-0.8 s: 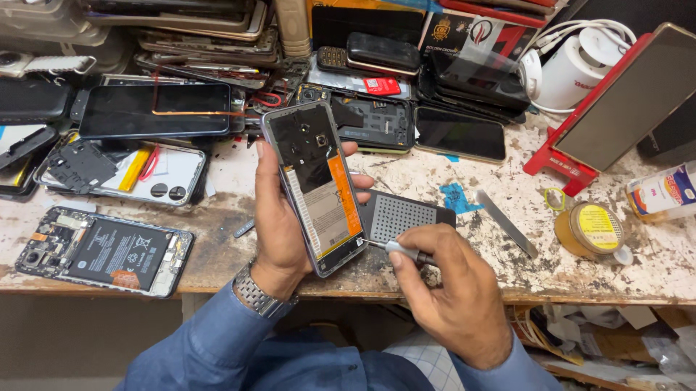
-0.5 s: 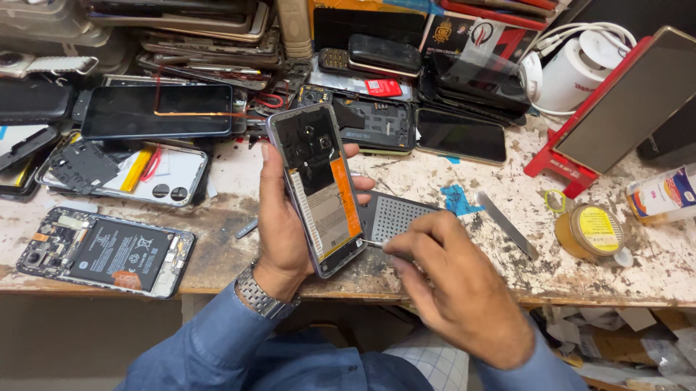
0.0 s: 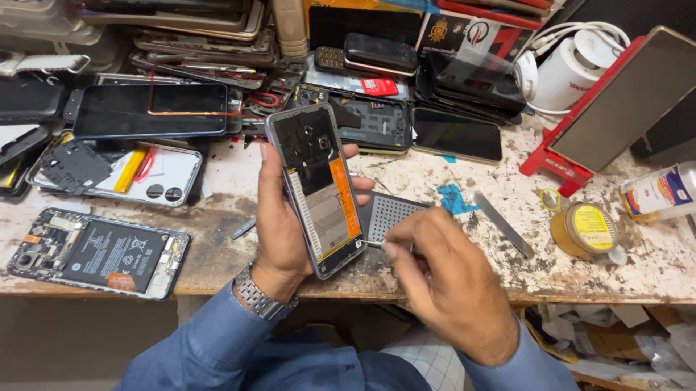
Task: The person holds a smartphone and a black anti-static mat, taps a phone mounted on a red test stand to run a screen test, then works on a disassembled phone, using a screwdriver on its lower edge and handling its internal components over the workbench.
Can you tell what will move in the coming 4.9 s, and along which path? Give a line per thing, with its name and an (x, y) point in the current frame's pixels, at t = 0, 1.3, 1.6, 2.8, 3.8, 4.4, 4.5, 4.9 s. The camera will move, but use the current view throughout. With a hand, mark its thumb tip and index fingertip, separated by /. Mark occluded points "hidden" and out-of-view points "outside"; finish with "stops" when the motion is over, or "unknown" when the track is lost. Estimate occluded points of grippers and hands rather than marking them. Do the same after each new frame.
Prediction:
opened smartphone with orange-striped battery: (316, 190) (312, 188) (325, 199) (335, 196) (331, 184) stops
small gray precision screwdriver: (396, 248) (398, 244) (424, 228) (416, 273) (414, 255) (411, 254) stops
left hand: (257, 148)/(334, 131) (251, 146)/(330, 127) (282, 146)/(346, 138) (277, 140)/(357, 134) (276, 133)/(351, 124) (274, 129)/(350, 121) stops
right hand: (388, 254)/(395, 237) (398, 248)/(402, 231) (428, 240)/(429, 227) (421, 287)/(424, 268) (417, 256)/(419, 233) (411, 266)/(424, 241) (412, 263)/(423, 240) (416, 263)/(416, 252)

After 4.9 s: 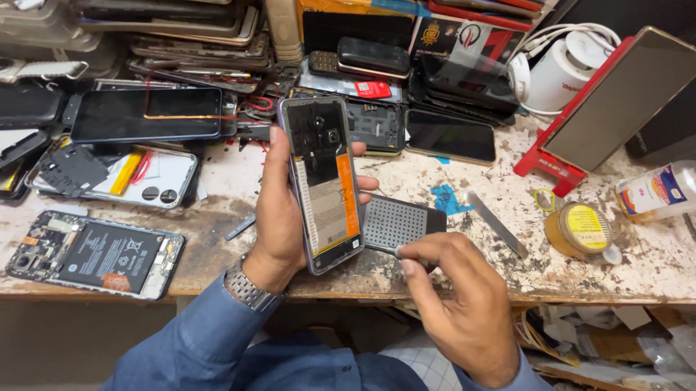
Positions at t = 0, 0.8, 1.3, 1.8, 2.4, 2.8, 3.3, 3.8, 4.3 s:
small gray precision screwdriver: (403, 253) (401, 259) (400, 258) (399, 253) (400, 251) (400, 252) (404, 254) (390, 259) (386, 258)
right hand: (411, 263)/(411, 252) (405, 266)/(406, 256) (402, 265)/(407, 252) (402, 260)/(408, 238) (396, 265)/(406, 242) (409, 275)/(404, 260) (411, 268)/(412, 255) (393, 272)/(397, 258) (383, 264)/(388, 245)

